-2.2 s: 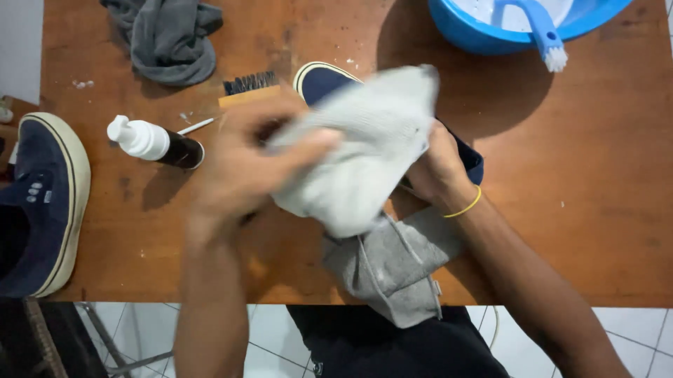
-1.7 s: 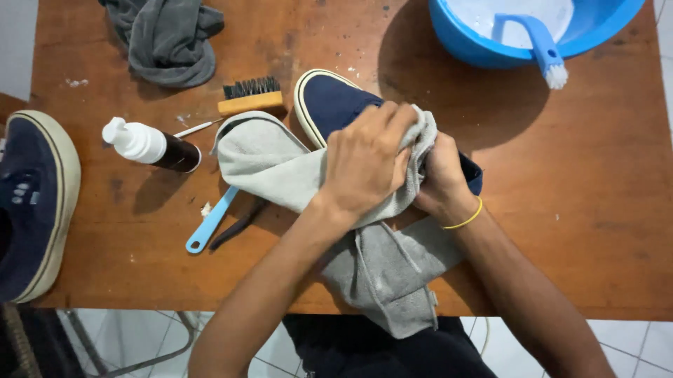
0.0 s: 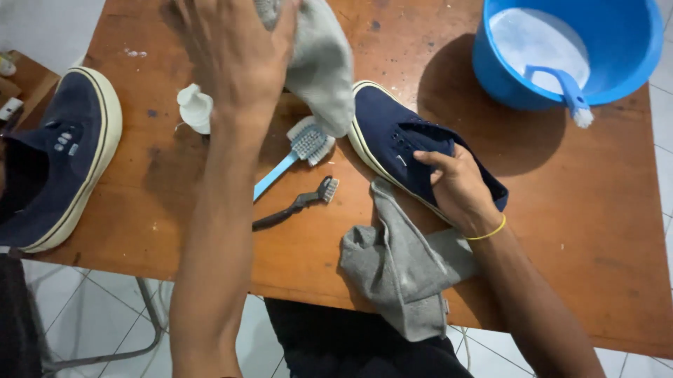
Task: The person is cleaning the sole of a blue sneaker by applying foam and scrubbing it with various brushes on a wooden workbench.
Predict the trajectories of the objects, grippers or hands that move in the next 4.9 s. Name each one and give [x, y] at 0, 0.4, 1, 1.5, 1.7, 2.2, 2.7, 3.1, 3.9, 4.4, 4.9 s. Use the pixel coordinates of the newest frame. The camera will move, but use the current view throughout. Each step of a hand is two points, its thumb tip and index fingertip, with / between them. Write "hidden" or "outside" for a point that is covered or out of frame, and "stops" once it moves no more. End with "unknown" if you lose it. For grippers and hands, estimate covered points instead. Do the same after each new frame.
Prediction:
navy blue sneaker: [423, 155] [426, 161] [426, 158] [420, 138] [415, 159] [417, 164] [409, 215] [404, 207] [400, 209] [402, 214] [429, 198]
light gray cloth: hidden [283, 56] [267, 29] [280, 44] stops
right hand: [412, 155]/[422, 150] [417, 158]/[429, 153] [434, 156]/[429, 143] [426, 179]/[429, 176] [425, 211]/[419, 211] [413, 190]/[426, 202] [404, 248]/[395, 230] [414, 161]/[412, 198] [414, 145]/[420, 178] [425, 148]/[404, 156] [444, 112]/[430, 130]

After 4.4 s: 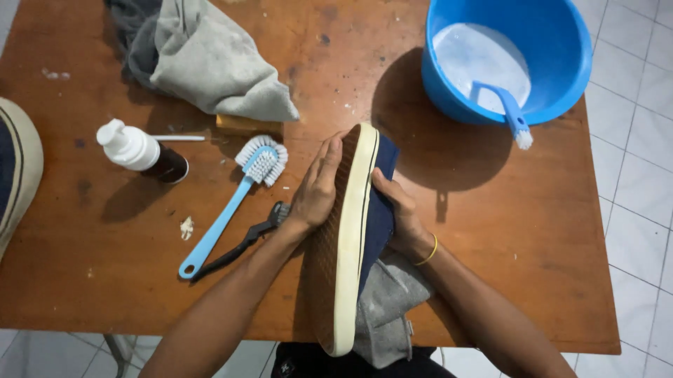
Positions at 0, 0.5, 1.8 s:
navy blue sneaker: [355, 236] [378, 223] [384, 224]
left hand: [335, 137]/[351, 122] [366, 159]/[360, 128] [351, 160]/[350, 131]
right hand: [374, 166]/[355, 173] [385, 136]/[372, 154] [385, 151]/[334, 178]

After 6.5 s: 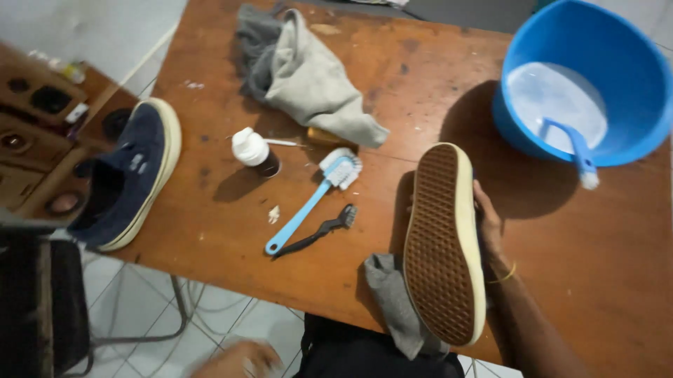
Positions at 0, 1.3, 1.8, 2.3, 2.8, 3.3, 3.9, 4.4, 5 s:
navy blue sneaker: [444, 244] [490, 231] [479, 231] [482, 230] [486, 230] [487, 230] [492, 239] [492, 246] [496, 241]
foam pump bottle: [257, 152] [434, 206] [433, 210] [433, 207] [432, 227] [433, 229] [410, 199] [406, 184] [398, 162]
left hand: [259, 377]/[243, 372] [448, 219]/[459, 177] [447, 216]/[461, 186] [449, 212]/[460, 182] [445, 237]/[463, 211] [447, 239]/[465, 215] [432, 208]/[417, 164] [424, 191]/[412, 161] [420, 173]/[403, 142]
right hand: [470, 176]/[430, 188] [490, 173]/[472, 193] [473, 177]/[455, 191] [476, 174]/[456, 187] [478, 173]/[462, 192] [479, 170]/[465, 190] [488, 162]/[481, 202] [487, 172]/[485, 214] [477, 151]/[472, 201]

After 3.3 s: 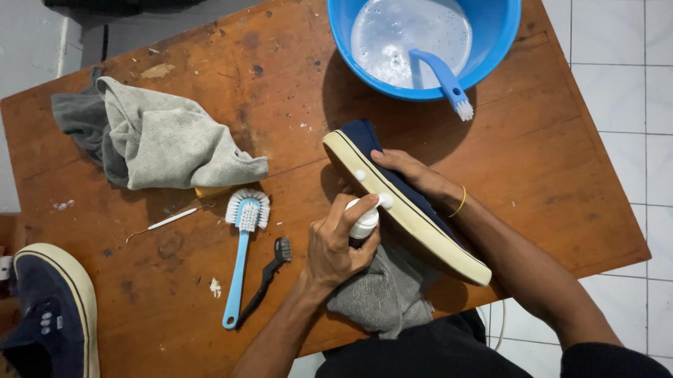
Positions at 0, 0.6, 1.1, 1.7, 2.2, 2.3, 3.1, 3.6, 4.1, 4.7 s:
navy blue sneaker: [403, 202] [404, 216] [405, 228] [400, 227] [403, 219] [401, 221] [412, 204] [420, 203] [417, 204] [414, 211]
foam pump bottle: [361, 220] [321, 208] [308, 199] [287, 182] [262, 97] stops
small black brush: [265, 279] [265, 279] [265, 279] [265, 279] [265, 279] [265, 279] [286, 250] outside [337, 1] [345, 62]
left hand: [376, 224]/[376, 198] [340, 211]/[304, 175] [322, 200]/[291, 181] [307, 186]/[271, 168] [281, 102]/[238, 77] [280, 126]/[225, 95] [295, 259]/[293, 235] [391, 18]/[395, 27] [389, 17]/[390, 26] [360, 60]/[372, 46]
right hand: [364, 148]/[365, 172] [359, 145]/[378, 184] [357, 162]/[384, 197] [332, 151]/[361, 196] [352, 148]/[382, 188] [350, 148]/[379, 187] [381, 145]/[356, 177] [364, 139]/[379, 169] [364, 137]/[383, 165] [361, 142]/[377, 165]

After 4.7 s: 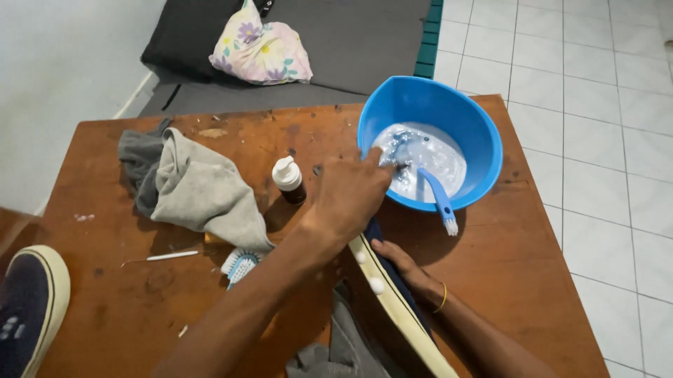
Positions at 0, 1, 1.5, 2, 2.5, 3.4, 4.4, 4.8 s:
small black brush: [363, 168] [351, 161] [296, 237] [307, 209] [305, 206] [331, 244] [296, 202] [327, 246]
left hand: [375, 168]/[386, 161] [335, 194]/[360, 156] [339, 225]/[320, 245] [366, 246]/[358, 259] [337, 225]/[337, 240] [350, 225]/[346, 240] [373, 268]/[355, 274] [351, 243]/[339, 250]
right hand: [361, 230]/[370, 254] [367, 231]/[362, 250] [377, 239]/[371, 242] [369, 248]/[358, 238] [367, 248]/[368, 234] [364, 245]/[359, 230] stops

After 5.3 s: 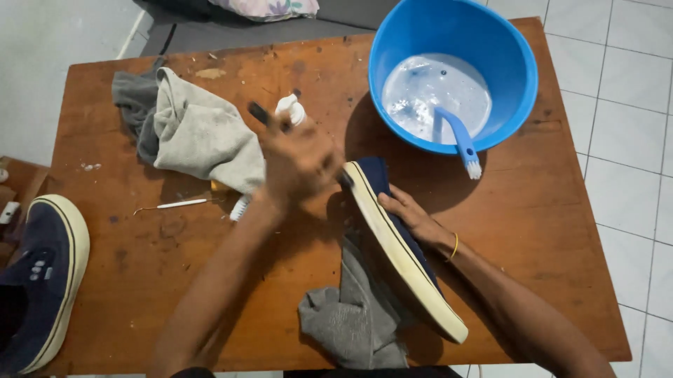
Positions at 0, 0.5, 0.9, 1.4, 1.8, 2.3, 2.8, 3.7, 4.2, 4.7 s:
small black brush: [301, 145] [304, 137] [321, 167] [295, 143] [315, 168] [314, 172] [355, 228] [342, 219] [355, 233] [336, 221]
left hand: [343, 151]/[332, 166] [349, 144]/[335, 160] [360, 164]/[345, 190] [342, 152]/[328, 168] [356, 170]/[341, 194] [357, 172]/[344, 192] [388, 221]/[372, 233] [406, 246]/[384, 258] [394, 229]/[373, 241] [381, 215]/[365, 228]
right hand: [379, 194]/[364, 186] [376, 197]/[362, 186] [374, 200]/[362, 183] [378, 198]/[367, 180] [377, 199]/[365, 181] [379, 200]/[365, 184] [382, 196]/[371, 185] [385, 193]/[381, 188] stops

